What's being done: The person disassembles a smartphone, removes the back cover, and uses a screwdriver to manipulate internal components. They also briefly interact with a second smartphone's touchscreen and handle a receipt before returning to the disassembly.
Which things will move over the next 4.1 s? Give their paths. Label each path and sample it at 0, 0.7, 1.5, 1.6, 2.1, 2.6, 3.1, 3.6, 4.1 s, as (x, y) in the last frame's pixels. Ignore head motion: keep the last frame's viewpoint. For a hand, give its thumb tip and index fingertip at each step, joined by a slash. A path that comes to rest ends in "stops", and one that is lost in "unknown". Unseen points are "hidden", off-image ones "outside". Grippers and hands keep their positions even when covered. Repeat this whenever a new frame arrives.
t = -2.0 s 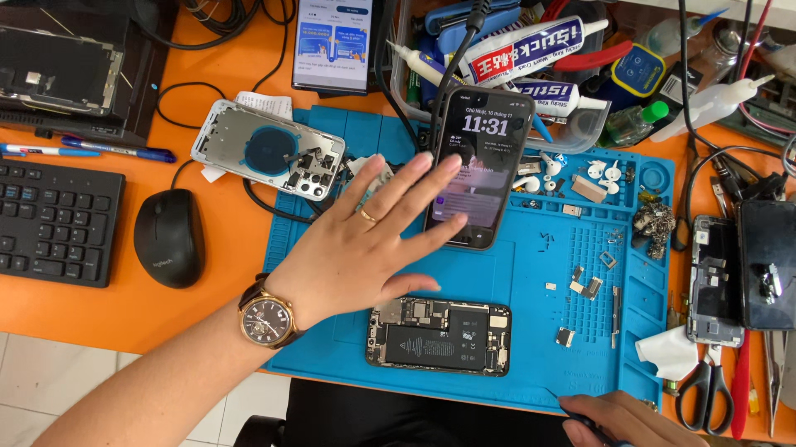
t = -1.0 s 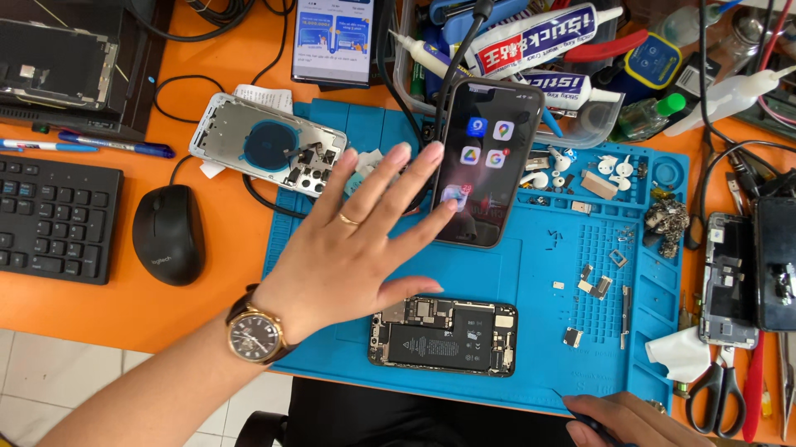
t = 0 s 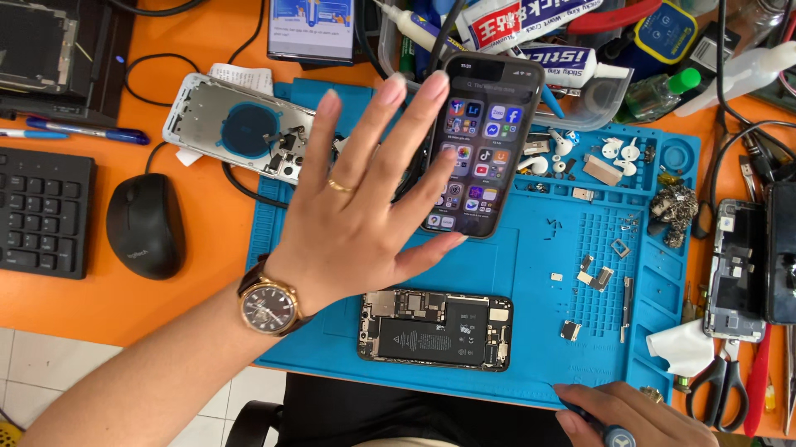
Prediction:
blue precision screwdriver: (587, 416) (578, 419) (576, 426) (572, 425) (569, 423) (565, 426) (562, 425) (561, 426) (640, 407)
left hand: (472, 244)/(456, 158) (508, 199)/(513, 107) (446, 251)/(441, 160) (449, 248)/(444, 161) (454, 256)/(464, 168) (476, 280)/(504, 206) (421, 167)/(478, 135) (461, 248)/(509, 158) (465, 193)/(429, 157)
right hand: (566, 419)/(561, 396) (557, 421)/(556, 399) (559, 428)/(552, 403) (555, 429)/(550, 403) (553, 429)/(544, 401) (550, 427)/(540, 402) (540, 416)/(534, 398) (543, 420)/(537, 398) (591, 391)/(576, 420)

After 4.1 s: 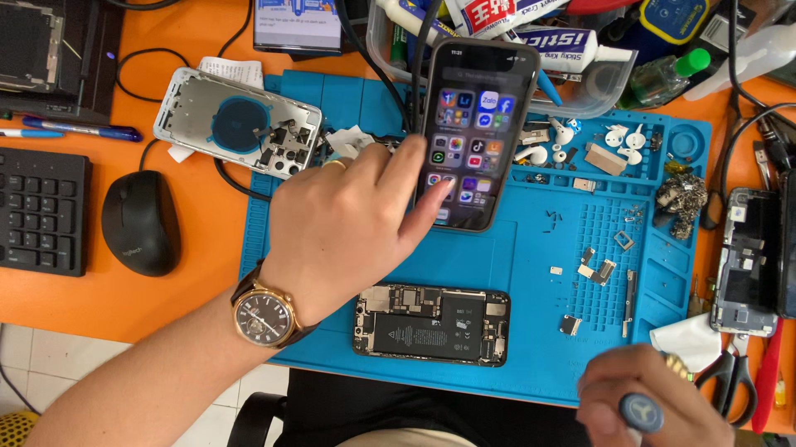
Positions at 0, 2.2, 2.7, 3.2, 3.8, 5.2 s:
blue precision screwdriver: (636, 407) hidden hidden hidden (549, 383) (494, 324)
left hand: (452, 190)/(414, 153) (357, 23)/outside (350, 26)/outside (310, 108)/outside (363, 363)/(351, 313) (308, 425)/(342, 298)

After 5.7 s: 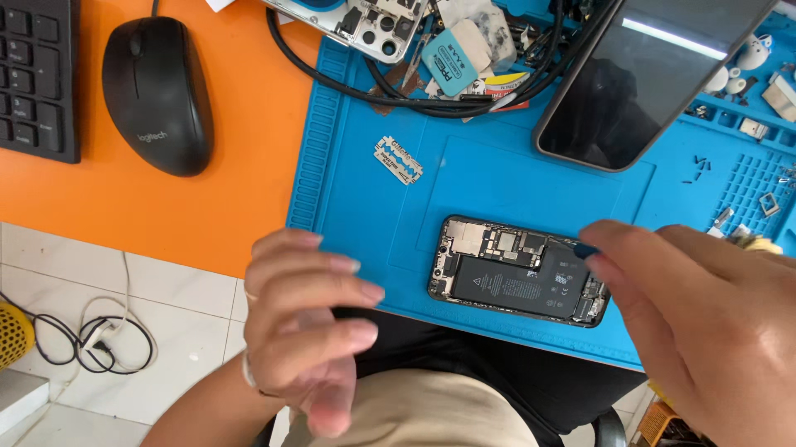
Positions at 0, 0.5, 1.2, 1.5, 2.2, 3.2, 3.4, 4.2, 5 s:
blue precision screwdriver: (586, 251) (596, 259) (612, 272) (610, 263) hidden (617, 282) (626, 273) (626, 266) (639, 273)
left hand: (325, 436)/(365, 337) (522, 133)/(527, 148) (550, 227)/(496, 227) (538, 211)/(523, 200) (515, 182)/(487, 212) (546, 242)/(507, 241) (549, 222)/(505, 236) (523, 204)/(501, 233) (553, 203)/(533, 230)
right hand: (597, 292)/(587, 232) (602, 301)/(579, 252) (623, 297)/(629, 286) (620, 275)/(628, 275) (603, 309)/(580, 222) (640, 325)/(623, 302) (640, 311)/(643, 291) (626, 298)/(652, 286) (688, 314)/(646, 301)

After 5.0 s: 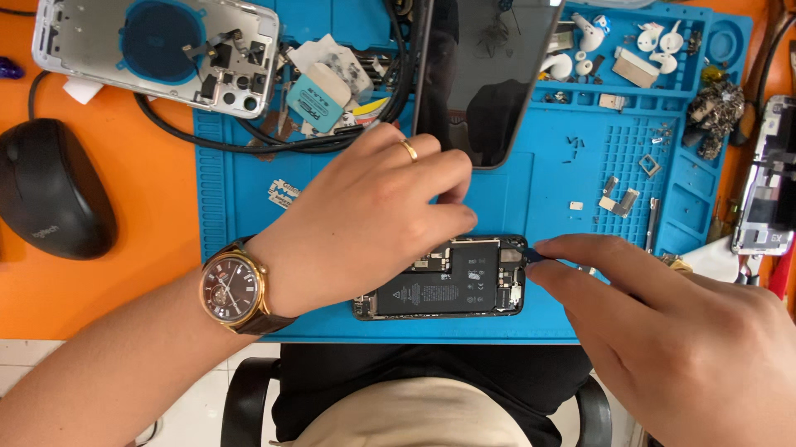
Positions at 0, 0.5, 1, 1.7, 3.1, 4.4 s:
blue precision screwdriver: (534, 255) (666, 265) (668, 251) (641, 234) (648, 292) (622, 282)
left hand: (448, 204)/(432, 234) (533, 148)/(529, 208) (560, 169)/(546, 191) (578, 180)/(546, 187) (443, 214)/(444, 235) (504, 250)/(469, 250)
right hand: (579, 285)/(545, 280) (662, 256)/(666, 252) (660, 246)/(666, 244) (638, 231)/(643, 228) (649, 288)/(676, 278) (624, 291)/(638, 282)

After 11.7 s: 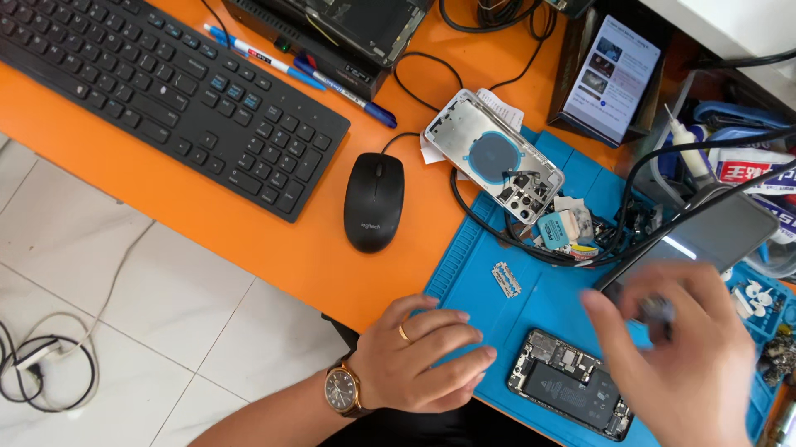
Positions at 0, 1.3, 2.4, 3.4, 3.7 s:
blue precision screwdriver: (655, 317) hidden (702, 230) (752, 234) (754, 231)
silver phone back housing with blue disc: (493, 156) hidden (661, 178) (705, 181) (703, 178)
white paper receipt: (496, 112) (505, 149) (539, 85) (554, 69) (553, 74)
left hand: (483, 376)/(493, 358) (497, 168)/(535, 104) (527, 55)/(535, 38) (533, 45)/(523, 28) (534, 51)/(527, 37)

